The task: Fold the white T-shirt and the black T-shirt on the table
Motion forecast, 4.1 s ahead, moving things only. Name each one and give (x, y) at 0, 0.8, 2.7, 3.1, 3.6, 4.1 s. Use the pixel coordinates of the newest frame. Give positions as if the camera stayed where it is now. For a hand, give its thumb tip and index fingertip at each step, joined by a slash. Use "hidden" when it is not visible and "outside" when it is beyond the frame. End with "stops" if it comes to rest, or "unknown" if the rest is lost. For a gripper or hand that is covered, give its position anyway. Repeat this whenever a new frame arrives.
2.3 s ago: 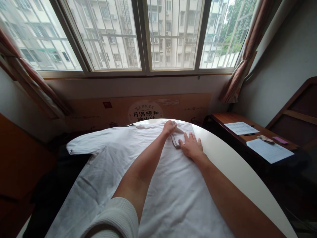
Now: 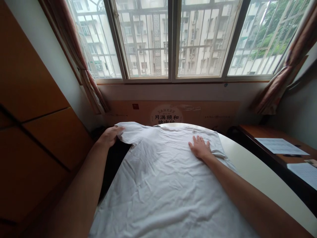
white T-shirt: (168, 178) (173, 181) (183, 191) (183, 169) (182, 170) (179, 165)
left hand: (128, 128)/(125, 128) (155, 123)/(155, 122) (160, 230)/(154, 233) (165, 171)/(164, 172) (154, 203)/(159, 194) (141, 180)/(145, 185)
right hand: (190, 142)/(194, 136) (190, 142)/(194, 136) outside (203, 173)/(207, 176) (225, 218)/(216, 200) (226, 178)/(221, 182)

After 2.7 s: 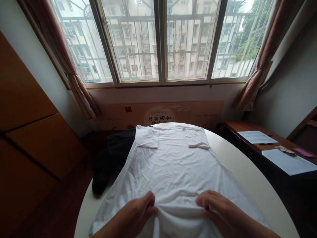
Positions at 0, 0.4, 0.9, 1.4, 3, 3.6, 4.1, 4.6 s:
white T-shirt: (173, 177) (174, 161) (172, 161) (169, 157) (182, 177) (181, 158) stops
left hand: (156, 208)/(151, 212) (159, 164)/(158, 166) (150, 190)/(154, 183) (138, 173)/(141, 177) (142, 151)/(138, 157) (146, 131)/(144, 133) (145, 129)/(145, 130) (146, 128)/(144, 128)
right hand: (203, 209)/(203, 213) (191, 163)/(194, 165) (207, 194)/(201, 182) (208, 164)/(205, 168) (228, 169)/(226, 171) (217, 132)/(216, 135) (212, 133)/(212, 133) (213, 132)/(214, 132)

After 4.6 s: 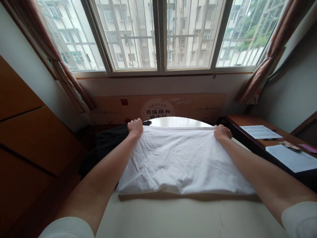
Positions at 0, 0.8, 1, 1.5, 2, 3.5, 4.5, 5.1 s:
white T-shirt: (182, 160) (181, 163) (181, 163) (181, 163) (182, 163) (170, 128) (194, 115) (192, 181)
left hand: (142, 124)/(140, 123) (160, 145)/(158, 138) (167, 170)/(165, 154) (138, 155)/(129, 151) (139, 168)/(130, 171) (171, 157)/(172, 153) (112, 126)/(123, 121) (130, 224)/(146, 214)
right hand: (218, 128)/(219, 128) (186, 139)/(188, 132) (191, 143)/(193, 135) (158, 199)/(158, 173) (135, 209)/(141, 177) (180, 72)/(174, 71) (254, 87)/(247, 83) (268, 189)/(268, 185)

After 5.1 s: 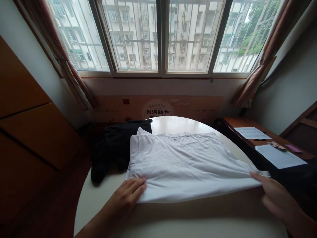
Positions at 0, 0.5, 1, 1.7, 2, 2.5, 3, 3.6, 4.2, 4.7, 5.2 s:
white T-shirt: (186, 167) (197, 171) (175, 166) (172, 171) (172, 168) (173, 171) (176, 171) (209, 147) stops
black T-shirt with pink lettering: (116, 145) (116, 145) (116, 145) (116, 145) (116, 145) (116, 145) (116, 145) (116, 145) (116, 145) (116, 145) (129, 149)
left hand: (135, 195)/(148, 189) (165, 158)/(161, 147) (157, 142)/(163, 146) (154, 138)/(151, 136) (151, 159)/(144, 145) (176, 194)/(174, 167) (175, 189)/(174, 166) (177, 190)/(177, 170) (173, 191)/(177, 171) (138, 149)/(138, 143) unknown
right hand: (245, 173)/(246, 171) (258, 166)/(256, 159) (177, 188)/(158, 169) (148, 212)/(139, 187) (155, 187)/(152, 176) (179, 149)/(184, 140) (186, 144)/(186, 145) (217, 131)/(221, 131) (185, 149)/(188, 139) (175, 175)/(172, 161) (175, 175)/(172, 162)

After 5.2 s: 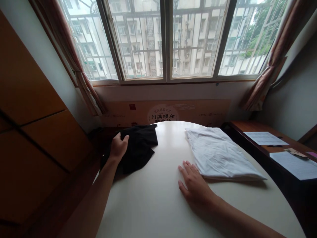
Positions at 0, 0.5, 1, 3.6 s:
black T-shirt with pink lettering: (137, 154) (150, 160) (168, 164) (167, 141)
right hand: (181, 182)/(178, 168) (182, 175)/(179, 159) (219, 149)/(210, 147) (210, 107)/(212, 108)

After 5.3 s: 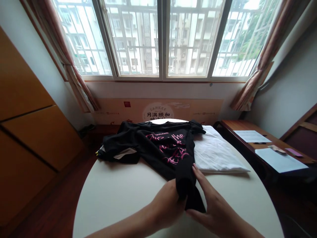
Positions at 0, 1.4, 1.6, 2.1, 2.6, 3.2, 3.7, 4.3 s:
black T-shirt with pink lettering: (166, 149) (171, 180) (170, 175) (169, 168) (174, 171) (173, 169) (168, 168) (168, 168)
left hand: (191, 193)/(199, 180) (134, 187)/(139, 176) (129, 135)/(129, 130) (119, 125)/(120, 124) (135, 129)/(132, 130) (134, 120)/(133, 120) (157, 140)/(156, 132) (168, 191)/(166, 167)
right hand: (190, 202)/(193, 166) (235, 161)/(227, 160) (207, 130)/(208, 128) (215, 115)/(214, 116) (210, 128)/(214, 126) (183, 131)/(188, 127) (182, 128)/(185, 126) (168, 152)/(170, 143)

